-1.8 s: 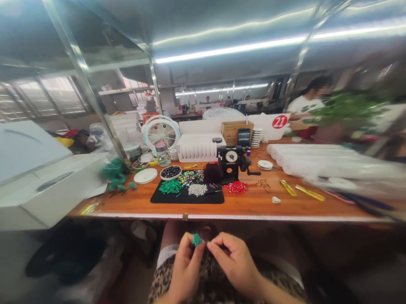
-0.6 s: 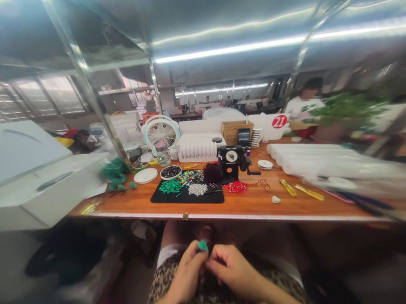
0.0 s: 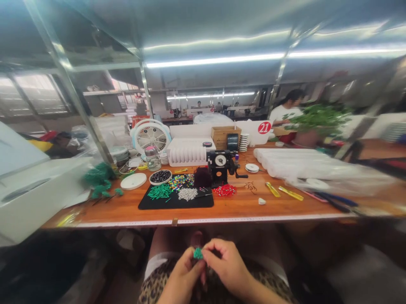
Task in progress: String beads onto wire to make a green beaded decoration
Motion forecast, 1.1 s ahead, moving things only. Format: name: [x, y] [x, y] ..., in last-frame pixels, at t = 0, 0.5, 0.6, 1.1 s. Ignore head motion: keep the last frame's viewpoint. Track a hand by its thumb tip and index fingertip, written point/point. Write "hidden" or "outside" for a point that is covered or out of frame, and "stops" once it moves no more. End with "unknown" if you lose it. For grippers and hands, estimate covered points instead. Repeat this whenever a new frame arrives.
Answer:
green beaded decoration on wire: [198, 253] [188, 245] [186, 245] [183, 244]
left hand: [206, 256]/[202, 265] [196, 249]/[191, 264] [194, 249]/[187, 264] [191, 248]/[183, 265]
right hand: [202, 250]/[202, 261] [204, 253]/[208, 268] [207, 253]/[208, 267] [211, 258]/[206, 265]

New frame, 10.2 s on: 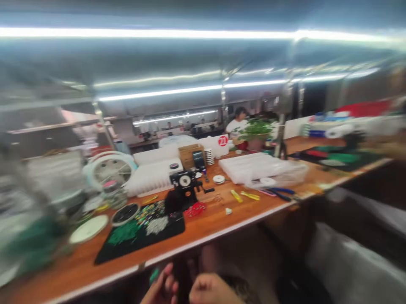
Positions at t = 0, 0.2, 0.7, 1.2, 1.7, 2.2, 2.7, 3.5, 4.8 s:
green beaded decoration on wire: hidden [147, 274] [146, 297] [127, 252] [143, 260] [165, 272] [169, 286] hidden hidden
right hand: [187, 294]/[194, 299] outside outside [191, 273]/[200, 283] [202, 192]/[210, 196] [186, 263]/[190, 271] [183, 285]/[189, 294] unknown

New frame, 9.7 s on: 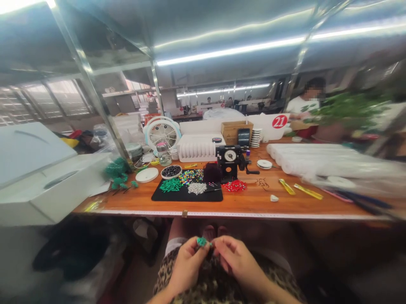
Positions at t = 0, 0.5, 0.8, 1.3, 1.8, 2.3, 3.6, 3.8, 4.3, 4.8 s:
green beaded decoration on wire: [202, 241] [181, 228] [208, 242] [202, 234] [202, 234] [204, 236] [204, 237] [206, 238] [205, 240] [211, 241]
left hand: [213, 244]/[207, 253] [192, 228]/[190, 237] [219, 243]/[214, 252] [209, 237]/[206, 252] [207, 240]/[198, 260] [210, 240]/[200, 258] [209, 242]/[203, 257] [211, 243]/[203, 252] [210, 240]/[203, 247] [223, 245]/[216, 254]
right hand: [214, 241]/[213, 254] [213, 263]/[223, 275] [213, 237]/[215, 250] [215, 242]/[213, 257] [217, 247]/[219, 263] [220, 237]/[224, 250] [222, 248]/[220, 259] [221, 248]/[218, 256] [216, 262]/[217, 272] [216, 235]/[215, 246]

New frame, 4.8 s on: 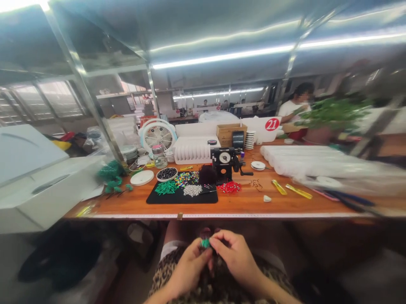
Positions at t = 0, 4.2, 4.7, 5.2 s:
green beaded decoration on wire: [206, 243] hidden [150, 215] [185, 241]

